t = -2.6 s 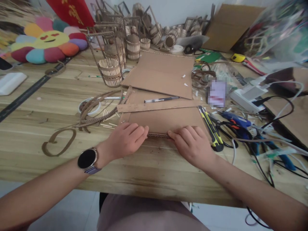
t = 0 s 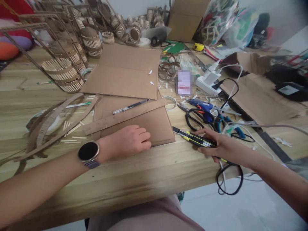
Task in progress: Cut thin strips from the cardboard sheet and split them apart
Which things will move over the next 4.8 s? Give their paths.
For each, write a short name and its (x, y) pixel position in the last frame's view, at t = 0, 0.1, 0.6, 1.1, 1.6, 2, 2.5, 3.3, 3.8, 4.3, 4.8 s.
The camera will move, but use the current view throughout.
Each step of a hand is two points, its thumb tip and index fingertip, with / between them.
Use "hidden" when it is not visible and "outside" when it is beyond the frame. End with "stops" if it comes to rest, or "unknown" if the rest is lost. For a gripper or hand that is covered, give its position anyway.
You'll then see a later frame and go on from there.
yellow and black utility knife: (195, 139) (195, 138) (196, 142) (197, 144) (196, 141) (197, 149) (197, 152) (197, 157) (199, 155) (203, 150) (193, 152)
left hand: (146, 147)/(143, 145) (153, 150)/(157, 140) (157, 157)/(166, 144) (157, 154)/(166, 144) (157, 154)/(166, 144) (157, 153)/(166, 143) (156, 152)/(165, 143) (157, 153)/(166, 145) (155, 157)/(164, 144) (150, 149)/(155, 145) (158, 149)/(165, 147)
right hand: (196, 148)/(193, 139) (196, 147)/(192, 138) (199, 147)/(188, 135) (199, 148)/(188, 137) (198, 146)/(188, 136) (200, 153)/(189, 142) (199, 158)/(189, 146) (199, 164)/(188, 147) (201, 160)/(187, 147) (205, 155)/(188, 144) (192, 154)/(182, 143)

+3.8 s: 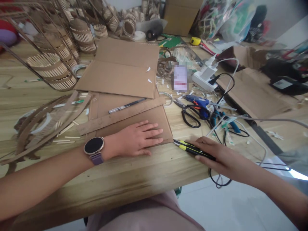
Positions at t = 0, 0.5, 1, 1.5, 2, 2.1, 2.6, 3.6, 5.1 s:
yellow and black utility knife: (194, 151) (198, 146) (190, 148) (187, 151) (186, 152) (186, 154) (185, 157) (184, 160) (186, 142)
cardboard sheet with trimmed edge: (130, 119) (127, 121) (126, 120) (127, 120) (127, 120) (127, 120) (127, 120) (128, 120) (127, 113)
left hand: (152, 154)/(161, 141) (145, 146)/(151, 142) (154, 147)/(162, 144) (156, 147)/(166, 143) (156, 147)/(166, 143) (157, 147)/(166, 143) (158, 153)/(167, 143) (149, 144)/(159, 136) (137, 142)/(148, 138)
right hand: (196, 155)/(183, 143) (201, 151)/(184, 140) (188, 150)/(178, 139) (185, 153)/(175, 139) (186, 155)/(176, 142) (186, 157)/(176, 143) (187, 161)/(178, 145) (185, 164)/(178, 146) (184, 145)/(178, 134)

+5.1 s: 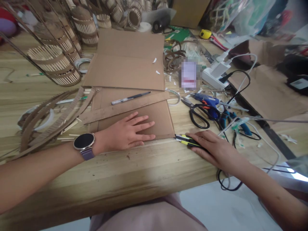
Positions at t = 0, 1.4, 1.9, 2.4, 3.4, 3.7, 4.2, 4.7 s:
yellow and black utility knife: (193, 143) (172, 158) (191, 157) (177, 159) (177, 152) (176, 154) (177, 153) (170, 159)
cardboard sheet with trimmed edge: (132, 112) (132, 112) (132, 113) (132, 113) (130, 118) (135, 121) (140, 119) (140, 119)
left hand: (142, 142)/(154, 138) (144, 142)/(154, 137) (141, 133)/(150, 128) (142, 132)/(150, 128) (93, 146)/(97, 141) (104, 154)/(105, 159) (125, 153)/(139, 143) (127, 153)/(140, 145)
right hand: (192, 146)/(185, 135) (175, 162)/(172, 147) (192, 164)/(187, 148) (177, 165)/(173, 149) (174, 157)/(175, 144) (172, 157)/(174, 148) (173, 158)/(174, 151) (168, 163)/(168, 157)

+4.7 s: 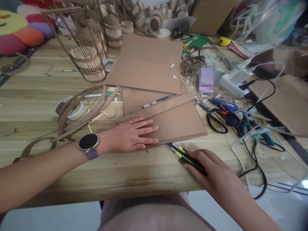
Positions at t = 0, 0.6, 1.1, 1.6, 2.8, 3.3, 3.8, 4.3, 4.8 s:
yellow and black utility knife: (188, 158) (185, 160) (184, 159) (177, 158) (163, 158) (189, 140) (177, 140) (178, 153) (184, 149)
cardboard sheet with trimmed edge: (161, 117) (161, 117) (161, 117) (160, 118) (162, 118) (162, 117) (163, 117) (163, 116) (168, 115)
right hand: (186, 162)/(186, 157) (183, 163)/(183, 159) (183, 164)/(182, 160) (175, 163)/(175, 159) (163, 162)/(164, 159) (188, 148)/(180, 133) (173, 144)/(171, 128) (186, 146)/(178, 144) (188, 139)/(179, 140)

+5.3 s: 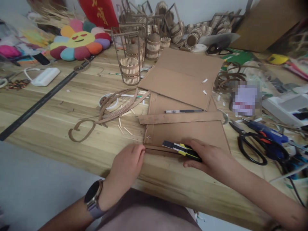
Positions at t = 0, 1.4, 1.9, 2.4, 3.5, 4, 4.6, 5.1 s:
yellow and black utility knife: (186, 151) hidden hidden (161, 152) (188, 153) (185, 148) (183, 145) (184, 143)
cardboard sheet with trimmed edge: (186, 128) (181, 125) (181, 125) (181, 125) (180, 124) (181, 125) stops
thin cardboard strip: (180, 155) (153, 152) (155, 152) (155, 152) (177, 155) (176, 156) (184, 195) (181, 190)
left hand: (142, 152)/(144, 153) (152, 170)/(154, 159) (151, 167)/(153, 159) (151, 167)/(153, 159) (152, 168)/(153, 157) (158, 170)/(160, 155) (151, 164)/(158, 159) (148, 171)/(149, 174)
right hand: (184, 157)/(181, 146) (179, 154)/(167, 155) (188, 158)/(172, 156) (180, 153)/(169, 156) (188, 154)/(185, 152) (184, 152)/(181, 149) (180, 150)/(178, 148) (180, 150)/(178, 147)

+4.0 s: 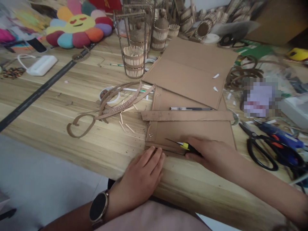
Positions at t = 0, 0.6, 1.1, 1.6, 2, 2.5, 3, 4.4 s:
yellow and black utility knife: (190, 148) (189, 146) (189, 144) (240, 147) (220, 166) (212, 162) (178, 141) (182, 146)
thin cardboard strip: (180, 157) (187, 198) (184, 192) (139, 107) (141, 100) stops
left hand: (161, 170)/(163, 155) (154, 165)/(161, 159) (150, 172)/(151, 175) (148, 131)/(150, 115) (158, 147)/(163, 139) (151, 133)/(154, 129) (166, 126)/(170, 114) (166, 126)/(171, 115)
right hand: (188, 153)/(185, 149) (185, 151)/(182, 148) (185, 150)/(182, 147) (218, 131)/(221, 139) (205, 151)/(197, 145) (194, 157)/(189, 153) (177, 143)/(180, 143) (204, 149)/(188, 148)

